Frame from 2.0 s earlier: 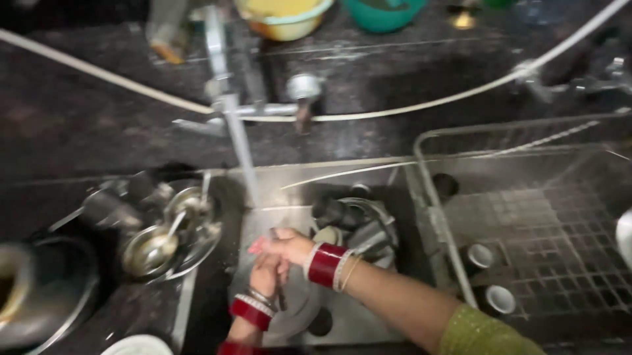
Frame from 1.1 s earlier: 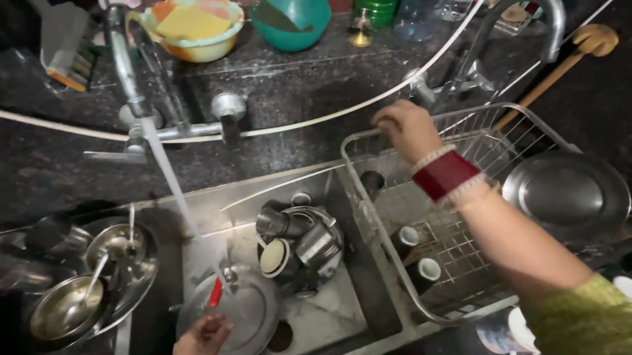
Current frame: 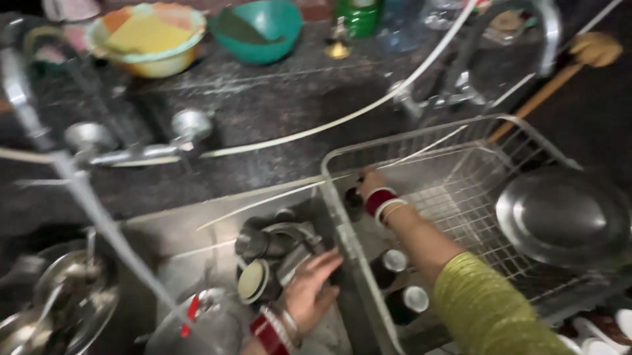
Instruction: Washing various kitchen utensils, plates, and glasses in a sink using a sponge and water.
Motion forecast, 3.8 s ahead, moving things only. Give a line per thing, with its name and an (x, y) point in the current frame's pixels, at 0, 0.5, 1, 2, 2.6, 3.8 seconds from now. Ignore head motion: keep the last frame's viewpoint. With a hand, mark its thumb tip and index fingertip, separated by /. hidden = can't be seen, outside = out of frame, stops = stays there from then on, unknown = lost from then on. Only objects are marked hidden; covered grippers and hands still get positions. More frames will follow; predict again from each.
small fluted steel bowl: hidden hidden outside (218, 290) (202, 288) (165, 314)
left hand: (332, 291)/(337, 258) (273, 315)/(282, 291) outside (206, 286)/(213, 281) (203, 265)/(223, 258) outside
right hand: (363, 178)/(362, 172) (368, 171)/(370, 156) (219, 281)/(207, 274) (226, 264)/(231, 263) (234, 314)/(202, 300) (214, 326)/(203, 318)

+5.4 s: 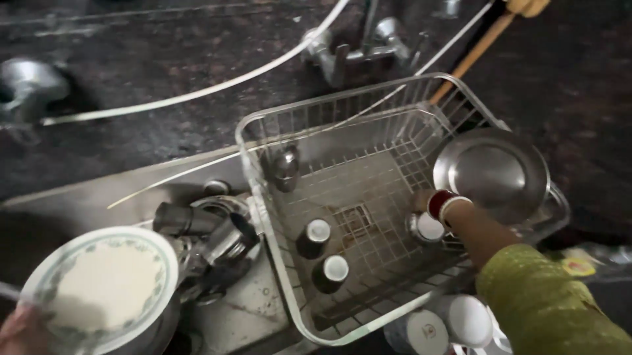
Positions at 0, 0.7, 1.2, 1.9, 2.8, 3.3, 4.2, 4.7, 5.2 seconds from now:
small fluted steel bowl: (428, 226) (415, 216) stops
white plate with green patterned rim: hidden (98, 283) (49, 307) (77, 302) (16, 330) outside (461, 181) (463, 190) (465, 191)
right hand: (415, 206)/(413, 205) (97, 273)/(107, 230) (137, 312)/(109, 306) (173, 273)/(170, 268) (90, 343)/(90, 312) (73, 350)/(59, 309) (477, 163)/(478, 160) (484, 177)/(486, 176) (493, 178)/(494, 181)

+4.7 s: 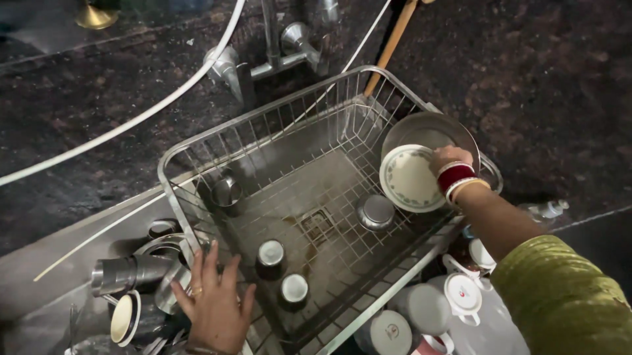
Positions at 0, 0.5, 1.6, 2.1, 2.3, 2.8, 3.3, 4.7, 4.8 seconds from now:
yellow and green sponge: hidden hidden hidden hidden hidden (18, 306) outside outside outside
left hand: (254, 289)/(236, 253) (246, 291)/(231, 262) outside outside outside outside outside outside outside
right hand: (434, 159)/(436, 157) (443, 157)/(444, 160) outside unknown

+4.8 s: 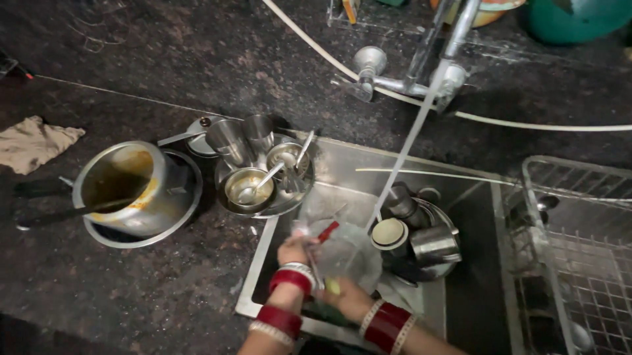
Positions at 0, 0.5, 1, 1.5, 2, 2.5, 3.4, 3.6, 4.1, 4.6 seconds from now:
yellow and green sponge: (333, 292) (364, 275) (392, 276) (350, 242) (358, 246) (357, 277) (355, 282) (390, 257) (365, 285) (407, 271)
long steel spoon: (310, 256) (207, 281) stops
red-handled knife: (329, 230) (329, 230) (335, 228) (341, 227) (349, 225) (307, 236) (190, 269) stops
large steel plate: (342, 258) (342, 258) (342, 258) (342, 258) (342, 258) (342, 258) (363, 244) (361, 240) (355, 258) (382, 248)
chrome tap handle: (354, 88) (354, 88) (354, 88) (354, 88) (354, 88) (354, 88) (354, 88) (354, 88) (354, 88) (366, 66)
left hand: (297, 233)/(306, 238) (254, 240)/(248, 240) (331, 228)/(328, 227) (339, 254)/(339, 250) (347, 240)/(357, 237) (290, 235)/(290, 237) (316, 227)/(319, 223) (314, 223)/(313, 222) (309, 206)/(302, 212) (378, 56)/(365, 43)
right hand: (322, 293)/(323, 291) (356, 267)/(357, 269) (407, 264)/(394, 261) (358, 233)/(350, 231) (353, 250)/(360, 242) (356, 292)/(355, 277) (360, 299)/(352, 273) (372, 287)/(381, 258) (371, 316)/(363, 287) (409, 293)/(409, 277)

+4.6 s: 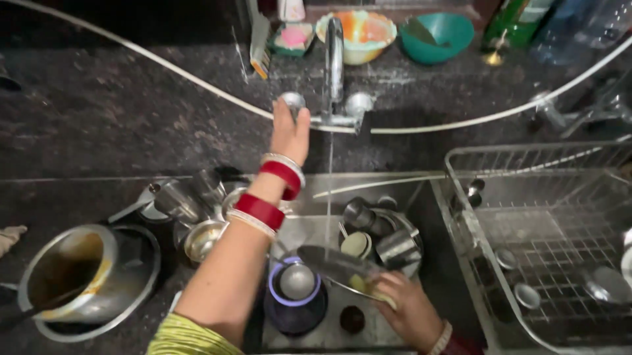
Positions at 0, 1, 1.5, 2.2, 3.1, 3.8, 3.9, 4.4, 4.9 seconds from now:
yellow and green sponge: (367, 286) (379, 255) (374, 227) (405, 196) (321, 215) (322, 218) (354, 199) (365, 222) (324, 352)
long steel spoon: outside outside outside outside outside outside outside outside (193, 338)
red-handled knife: (176, 300) (176, 300) (176, 300) (176, 300) (176, 300) (176, 300) (176, 300) (176, 300) (151, 333)
large steel plate: (344, 272) (349, 272) (347, 257) (355, 245) (367, 258) (339, 285) (342, 265) (311, 259) (276, 329)
left hand: (294, 111)/(284, 103) (299, 249)/(307, 248) (295, 231)/(302, 232) (321, 254)/(326, 246) (313, 246)/(331, 253) (337, 257)/(334, 254) (335, 255)/(330, 253) (257, 285)/(249, 270) (179, 352)/(165, 343)
right hand: (375, 306)/(371, 291) (371, 269)/(370, 244) (363, 256)/(366, 226) (391, 223)/(392, 210) (338, 232)/(329, 215) (314, 216)/(326, 223) (328, 200)/(336, 217) (350, 237)/(347, 225) outside/(318, 352)

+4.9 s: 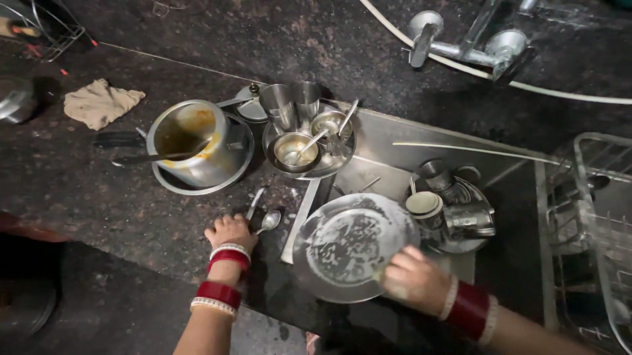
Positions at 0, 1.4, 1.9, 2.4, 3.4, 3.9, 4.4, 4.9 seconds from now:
yellow and green sponge: (391, 283) (452, 273) (444, 260) (430, 234) (392, 233) (386, 230) (397, 229) (409, 239)
red-handled knife: (251, 209) (250, 230) stops
large steel plate: (355, 247) (254, 242) stops
small plain steel bowl: hidden (357, 219) (356, 224) (359, 214) (393, 213) (395, 215) (369, 231) (298, 215)
left hand: (250, 233)/(239, 221) (360, 231)/(361, 230) (357, 229)/(354, 225) (359, 199)/(357, 207) (387, 191)/(399, 201) (381, 196)/(386, 190) (371, 223)/(369, 222) (320, 215)/(306, 221)
right hand: (396, 290)/(386, 281) (450, 256)/(447, 260) (455, 245)/(445, 246) (443, 226)/(429, 219) (385, 224)/(384, 217) (381, 231)/(382, 224) (409, 227)/(411, 220) (421, 223)/(408, 226)

